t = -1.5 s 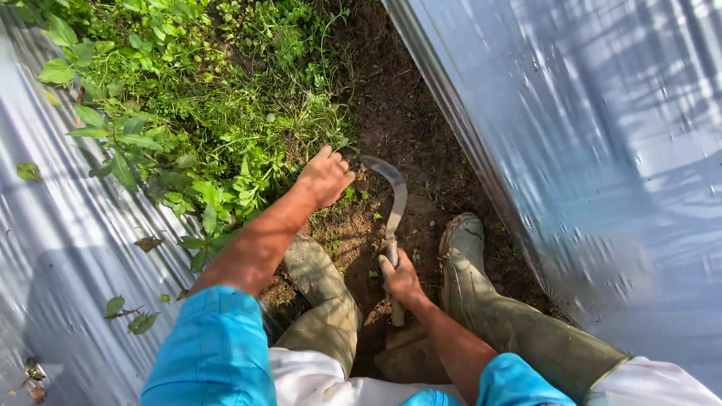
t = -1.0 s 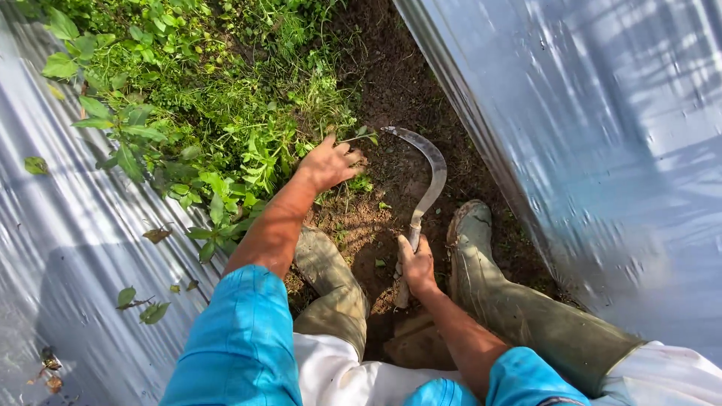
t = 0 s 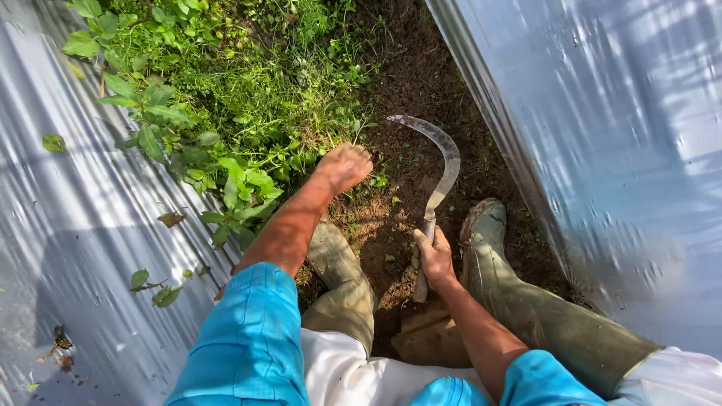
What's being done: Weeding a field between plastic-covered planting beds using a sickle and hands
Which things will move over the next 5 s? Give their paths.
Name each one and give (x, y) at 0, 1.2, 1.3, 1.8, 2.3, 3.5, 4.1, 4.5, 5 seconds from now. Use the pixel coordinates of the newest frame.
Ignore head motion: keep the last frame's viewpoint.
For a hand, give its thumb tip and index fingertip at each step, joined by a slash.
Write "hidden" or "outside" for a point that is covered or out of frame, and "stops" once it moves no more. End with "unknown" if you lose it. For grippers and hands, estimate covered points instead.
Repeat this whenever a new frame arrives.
curved sickle with wooden handle: (439, 194) (381, 225) (401, 217) (407, 180) (426, 178) (407, 168) (401, 170) (399, 161) (404, 139)
left hand: (352, 173)/(358, 173) (309, 182)/(323, 151) (295, 191)/(330, 149) (329, 173)/(332, 167) (310, 179)/(324, 163) (298, 184)/(312, 166) (304, 188)/(310, 162) (305, 189)/(305, 159) (306, 186)/(304, 153)
right hand: (417, 234)/(419, 241) (378, 267)/(388, 253) (387, 260)/(395, 254) (392, 220)/(402, 218) (390, 222)/(401, 219) (386, 214)/(395, 210) (384, 213)/(392, 213) (378, 204)/(387, 205) (387, 179)/(395, 181)

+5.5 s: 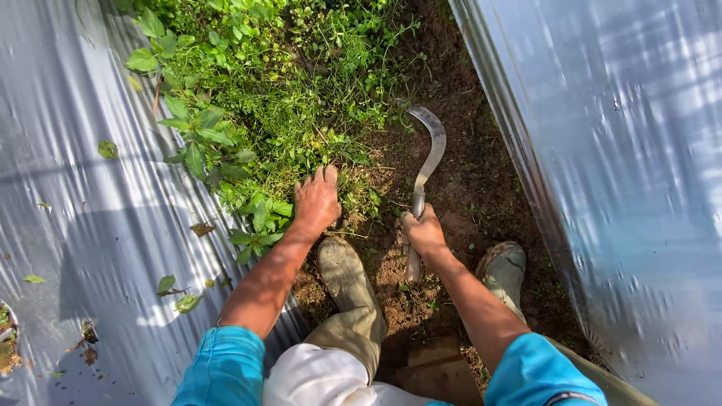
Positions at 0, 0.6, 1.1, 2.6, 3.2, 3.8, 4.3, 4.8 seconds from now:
curved sickle with wooden handle: (424, 175) (430, 170) (413, 231) (412, 162) (456, 203) (396, 230) (454, 206) (438, 210)
large clump of grassy weeds: hidden hidden hidden hidden (323, 179) (329, 196) (286, 212) (319, 198)
left hand: (329, 202)/(330, 170) (328, 203)/(329, 175) (329, 203)/(331, 174) (320, 208)/(340, 173) (333, 195)/(347, 187) (336, 188)/(340, 185) (331, 224)/(326, 219) (351, 198)/(345, 191)
right hand: (405, 212)/(411, 211) (402, 212)/(408, 214) (401, 270)/(411, 267) (399, 212)/(411, 206) (421, 246)/(429, 246) (396, 274)/(403, 265) (440, 253)/(446, 253) (429, 256)/(436, 253)

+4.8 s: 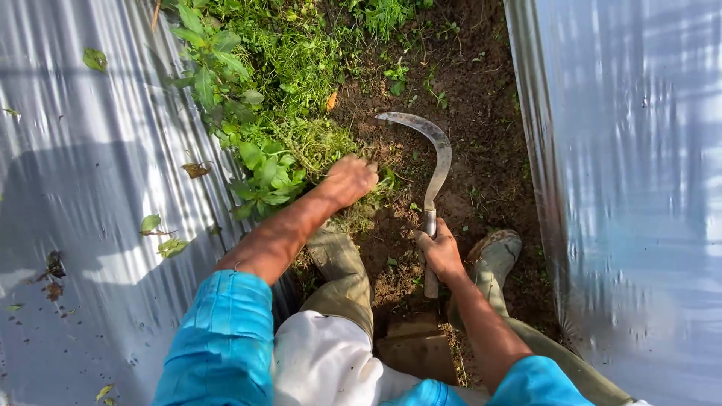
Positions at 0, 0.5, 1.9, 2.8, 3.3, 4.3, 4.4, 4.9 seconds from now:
curved sickle with wooden handle: (434, 188) (385, 198) (382, 178) (412, 132) (434, 96) (368, 101) (363, 157) (345, 109)
large clump of grassy weeds: (322, 156) (264, 177) (272, 182) (272, 177) (273, 165) (282, 177) (285, 161) (294, 158)
left hand: (354, 160)/(350, 152) (303, 199)/(305, 194) (298, 208)/(307, 191) (300, 210)/(309, 190) (297, 200)/(306, 175) (309, 190)/(314, 174) (309, 192)/(313, 177) (313, 201)/(316, 177)
right hand: (419, 233)/(426, 231) (382, 244)/(393, 229) (388, 215)/(395, 207) (397, 182)/(405, 176) (398, 149)/(406, 146) (380, 138)/(384, 132) (392, 182)/(393, 167) (362, 146)/(366, 139)

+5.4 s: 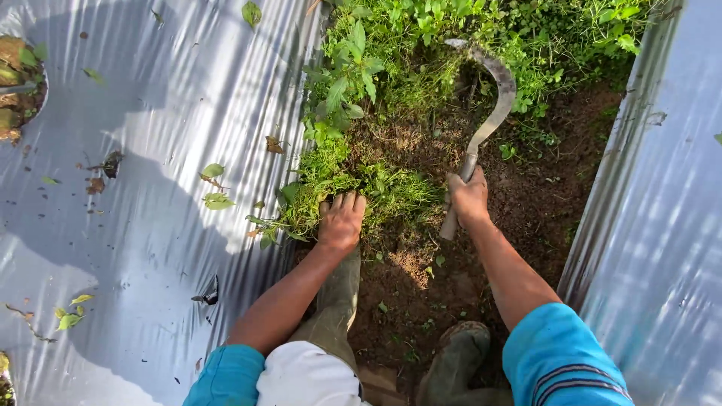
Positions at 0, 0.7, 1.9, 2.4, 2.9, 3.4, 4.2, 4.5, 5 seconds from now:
curved sickle with wooden handle: (484, 132) (431, 257) (425, 235) (439, 219) (479, 217) (416, 283) (514, 295) (436, 277) (394, 270)
large clump of grassy weeds: (359, 189) (387, 215) (371, 230) (375, 235) (386, 226) (385, 239) (289, 239) (284, 219) (291, 137)
left hand: (347, 224)/(360, 208) (386, 226)/(398, 216) (373, 256)/(375, 222) (381, 257)/(390, 235) (403, 244)/(402, 242) (379, 246)/(393, 236) (271, 235)/(273, 213) (260, 274)/(204, 218) (279, 201)/(254, 182)
right hand: (448, 182)/(454, 183) (446, 291)/(452, 271) (443, 279)/(444, 264) (465, 258)/(463, 243) (447, 262)/(451, 259) (421, 328)/(424, 314) (478, 357)/(484, 341) (433, 344)/(455, 321) (410, 357)/(422, 316)

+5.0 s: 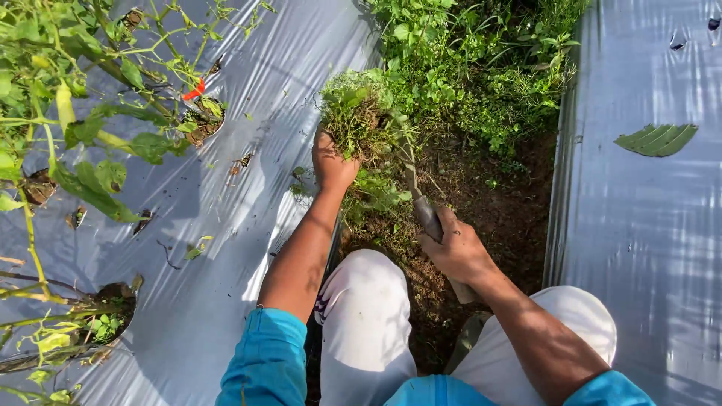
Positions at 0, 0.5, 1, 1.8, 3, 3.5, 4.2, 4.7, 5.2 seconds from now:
curved sickle with wooden handle: (412, 180) (404, 151) (363, 180) hidden (396, 146) (473, 129) (470, 149) (465, 157) (464, 162)
large clump of grassy weeds: (359, 118) (337, 150) (281, 253) outside hidden hidden hidden hidden hidden
small bunch of leafy weeds: hidden hidden (365, 187) (365, 187) (365, 187) (365, 187) (368, 180) (382, 236) (393, 187)
left hand: (348, 156)/(337, 143) (330, 186)/(317, 175) (292, 286)/(255, 275) outside outside (362, 233)/(354, 214) (332, 179)/(339, 179) (371, 223)/(367, 213) (369, 188)/(374, 193)
right hand: (424, 238)/(432, 220) (416, 210)/(424, 197) (394, 234)/(395, 225) unknown

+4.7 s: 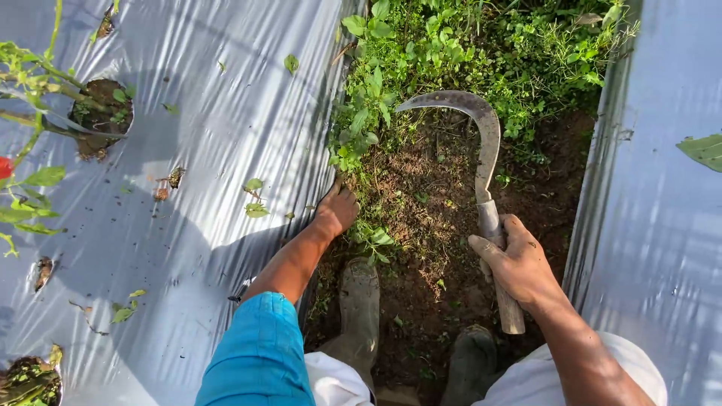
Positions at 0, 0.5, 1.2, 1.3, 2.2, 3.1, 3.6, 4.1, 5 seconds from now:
curved sickle with wooden handle: (483, 184) (481, 190) (488, 190) (491, 191) (515, 189) (494, 201) (523, 190) (530, 189) (494, 210)
small bunch of leafy weeds: (368, 235) (382, 192) (375, 162) (374, 155) (393, 161) (392, 231) (415, 213) (406, 161) (416, 245)
left hand: (354, 219)/(350, 207) (352, 195)/(357, 198) (342, 158)/(347, 147) (332, 156)/(333, 142) (373, 160)/(367, 162) (348, 218)/(384, 202) (378, 204)/(382, 196) (371, 152)/(380, 145) (375, 247)/(387, 224)
right hand: (479, 237)/(488, 231) (484, 240)/(490, 236) (484, 243)/(494, 237) (488, 242)/(497, 237) (507, 234)/(515, 230) (490, 257)/(504, 256) (510, 248)/(523, 251) (516, 239)/(529, 245) (493, 267)/(508, 267)

